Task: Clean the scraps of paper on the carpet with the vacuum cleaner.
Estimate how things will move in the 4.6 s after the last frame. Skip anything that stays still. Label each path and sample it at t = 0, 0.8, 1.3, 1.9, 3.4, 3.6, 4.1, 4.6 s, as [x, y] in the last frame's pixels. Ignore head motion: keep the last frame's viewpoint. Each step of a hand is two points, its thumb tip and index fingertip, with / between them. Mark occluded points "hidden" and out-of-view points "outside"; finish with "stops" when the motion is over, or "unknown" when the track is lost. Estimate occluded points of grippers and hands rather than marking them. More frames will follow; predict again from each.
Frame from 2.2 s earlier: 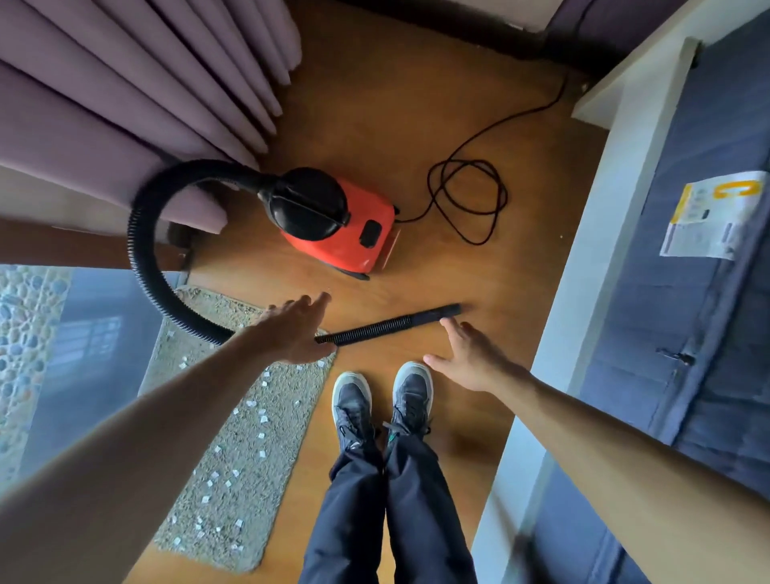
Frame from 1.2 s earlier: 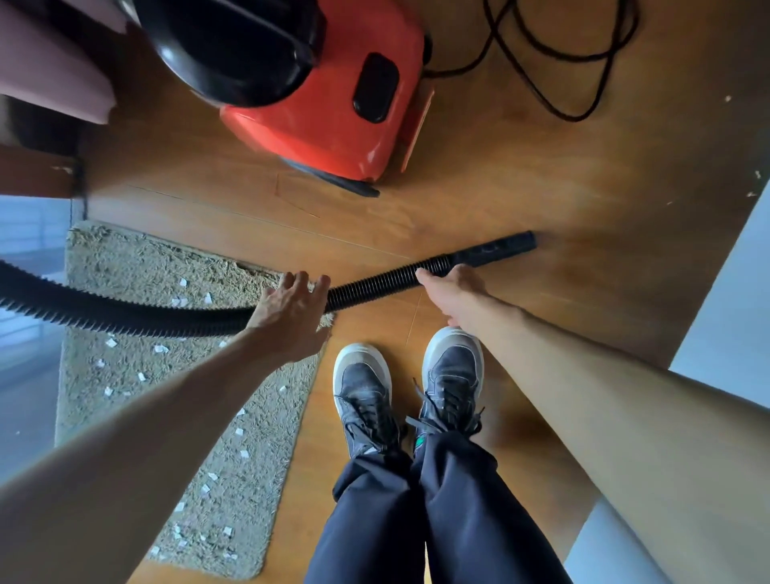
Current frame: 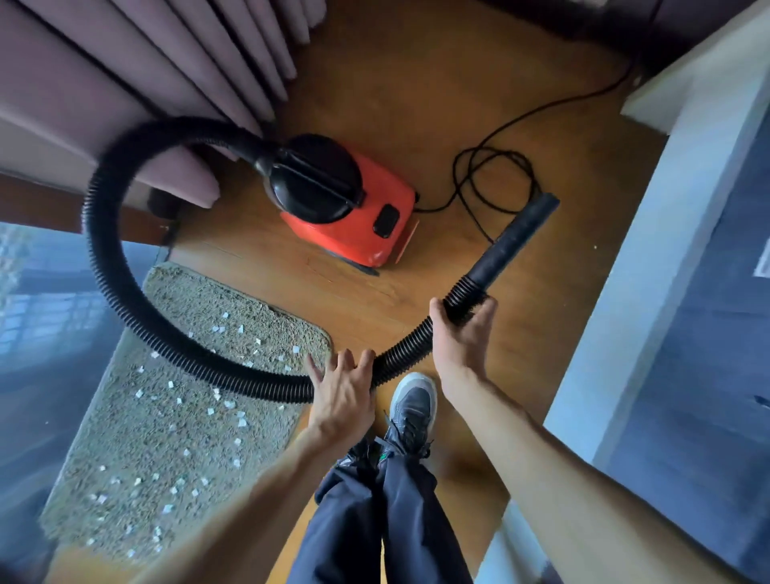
black ribbed vacuum hose: [259, 384] [272, 390] [260, 366] [224, 388] [286, 390] [286, 394] [274, 398] [307, 389]
left hand: [374, 382]/[368, 345] [353, 375]/[337, 365] [272, 384]/[260, 376] [206, 392]/[207, 382] [255, 406]/[218, 389] [255, 411]/[220, 389] [269, 398]/[240, 380] [277, 380]/[245, 363]
right hand: [436, 299]/[465, 293] [295, 325]/[288, 247] [165, 365]/[67, 315] [123, 396]/[63, 379] [223, 384]/[216, 373] [225, 389]/[218, 381] [255, 359]/[261, 348] [356, 240]/[400, 218]

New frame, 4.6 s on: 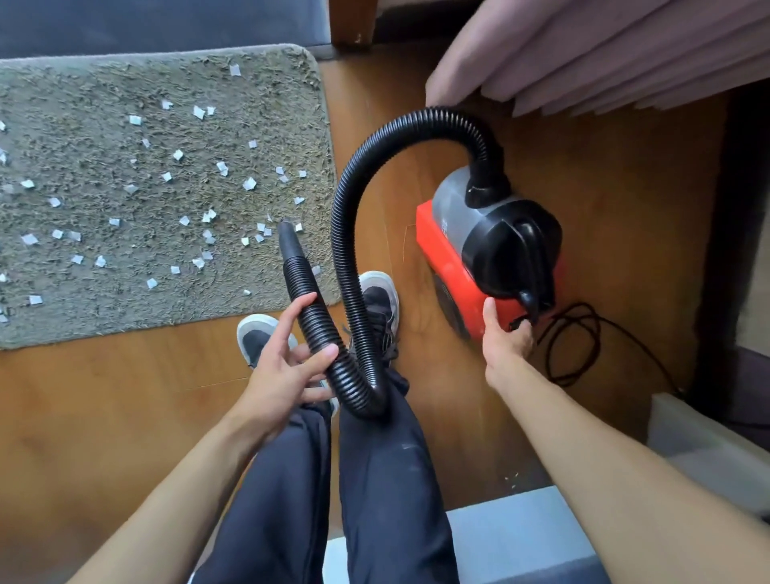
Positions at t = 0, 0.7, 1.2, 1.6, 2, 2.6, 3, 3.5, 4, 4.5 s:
black ribbed vacuum hose: [337, 367] [324, 342] [309, 358] [298, 376] [288, 401] [285, 400] [278, 392] [276, 387] stops
left hand: [338, 348]/[323, 294] [339, 352]/[326, 293] [320, 371]/[298, 312] [301, 396]/[282, 336] [286, 425]/[278, 361] [282, 423]/[272, 364] [279, 413]/[262, 358] [273, 408]/[259, 351] stops
right hand: [492, 300]/[526, 320] [437, 302]/[475, 310] [284, 293]/[278, 262] [271, 322]/[269, 287] [268, 347]/[276, 321] [264, 352]/[272, 328] [258, 343]/[262, 316] [262, 333]/[267, 307] stops

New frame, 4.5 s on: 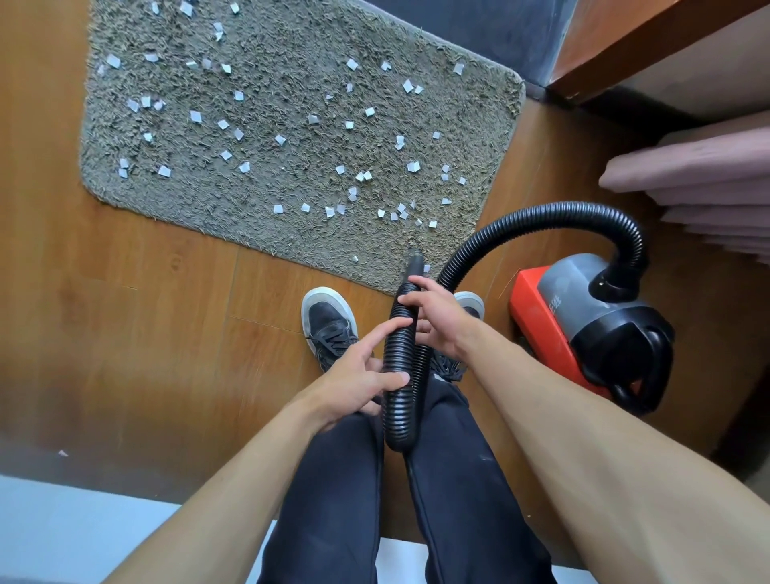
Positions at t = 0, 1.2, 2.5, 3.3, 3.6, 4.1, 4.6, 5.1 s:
black ribbed vacuum hose: [401, 358] [382, 362] [381, 362] [380, 358] [385, 337] [393, 330] [400, 318] [401, 322]
left hand: [408, 377]/[416, 320] [393, 381]/[391, 322] [388, 380]/[401, 331] [386, 375]/[399, 325] [391, 351]/[405, 303] [404, 345]/[414, 294] [413, 330]/[420, 279] [414, 333]/[419, 282]
right hand: [400, 302]/[404, 279] [369, 303]/[368, 277] [391, 308]/[402, 291] [391, 301]/[400, 279] [397, 279]/[405, 254] [393, 271]/[396, 248] [398, 257]/[397, 233] [395, 263]/[391, 240]

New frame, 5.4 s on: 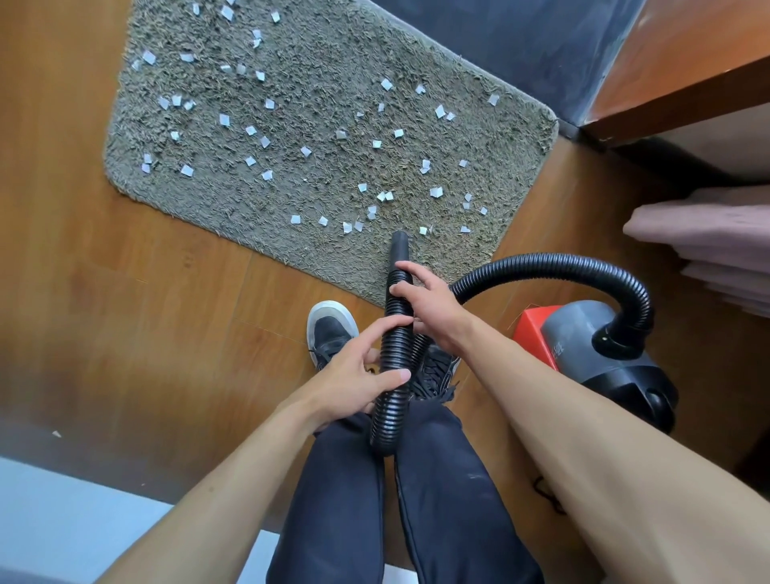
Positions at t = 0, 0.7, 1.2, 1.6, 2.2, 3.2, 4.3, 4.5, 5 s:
black ribbed vacuum hose: [396, 354] [409, 348] [411, 339] [441, 338] [435, 317] [436, 309] [416, 312] [416, 315] [408, 313]
left hand: [407, 371]/[417, 319] [421, 365]/[434, 313] [419, 354]/[437, 309] [454, 353]/[474, 308] [448, 331]/[468, 285] [452, 321]/[475, 277] [429, 324]/[444, 277] [429, 327]/[444, 278] [420, 325]/[435, 278]
right hand: [393, 289]/[391, 264] [412, 283]/[416, 256] [421, 275]/[427, 252] [456, 277]/[461, 255] [443, 253]/[452, 231] [446, 243]/[452, 219] [419, 249]/[422, 224] [418, 253]/[420, 226] [411, 251]/[415, 221]

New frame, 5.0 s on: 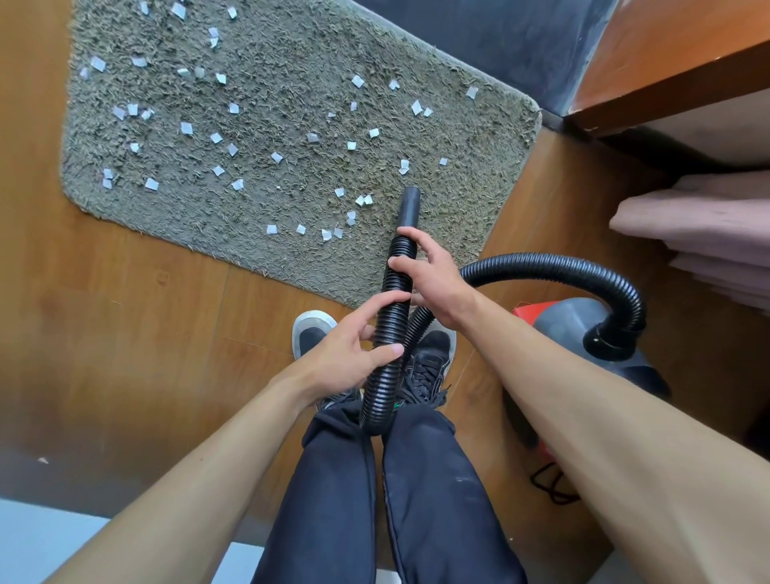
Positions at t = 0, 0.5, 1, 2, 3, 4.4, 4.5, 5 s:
black ribbed vacuum hose: [390, 330] [406, 326] [378, 314] [406, 296] [346, 333] [357, 336] [361, 341] [345, 346]
left hand: [402, 346]/[415, 294] [419, 341]/[436, 292] [388, 330]/[400, 278] [416, 312]/[431, 264] [351, 350]/[353, 294] [362, 354]/[368, 300] [368, 360]/[372, 306] [351, 364]/[350, 307]
right hand: [391, 262]/[393, 230] [414, 261]/[418, 230] [378, 244]/[378, 210] [412, 228]/[415, 195] [339, 268]/[333, 236] [353, 269]/[350, 239] [356, 276]/[352, 246] [337, 282]/[331, 250]

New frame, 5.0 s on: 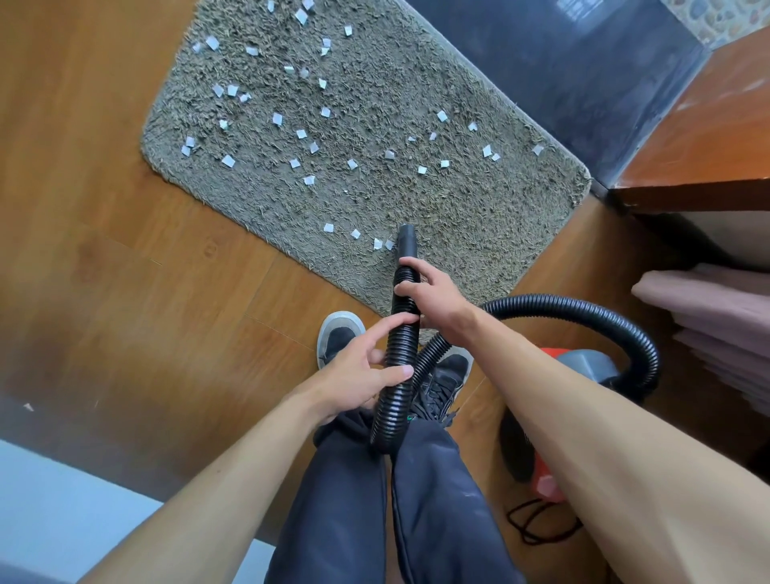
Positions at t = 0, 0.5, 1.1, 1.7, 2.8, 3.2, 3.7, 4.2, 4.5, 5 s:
black ribbed vacuum hose: [401, 350] [406, 366] [393, 364] [356, 357] [333, 358] [335, 356] [341, 354] [365, 314] [365, 294] [380, 308]
left hand: [411, 368]/[421, 317] [418, 384]/[425, 333] [403, 384]/[407, 331] [364, 373]/[357, 321] [336, 380]/[328, 322] [341, 379]/[334, 319] [348, 372]/[337, 314] [373, 330]/[371, 272] [374, 308]/[374, 250] [391, 323]/[389, 265]
right hand: [399, 290]/[396, 260] [400, 306]/[394, 279] [381, 305]/[373, 277] [330, 299]/[325, 269] [306, 294]/[311, 267] [315, 293]/[318, 266] [317, 291]/[319, 262] [348, 251]/[343, 223] [351, 228]/[348, 198] [359, 245]/[352, 218]

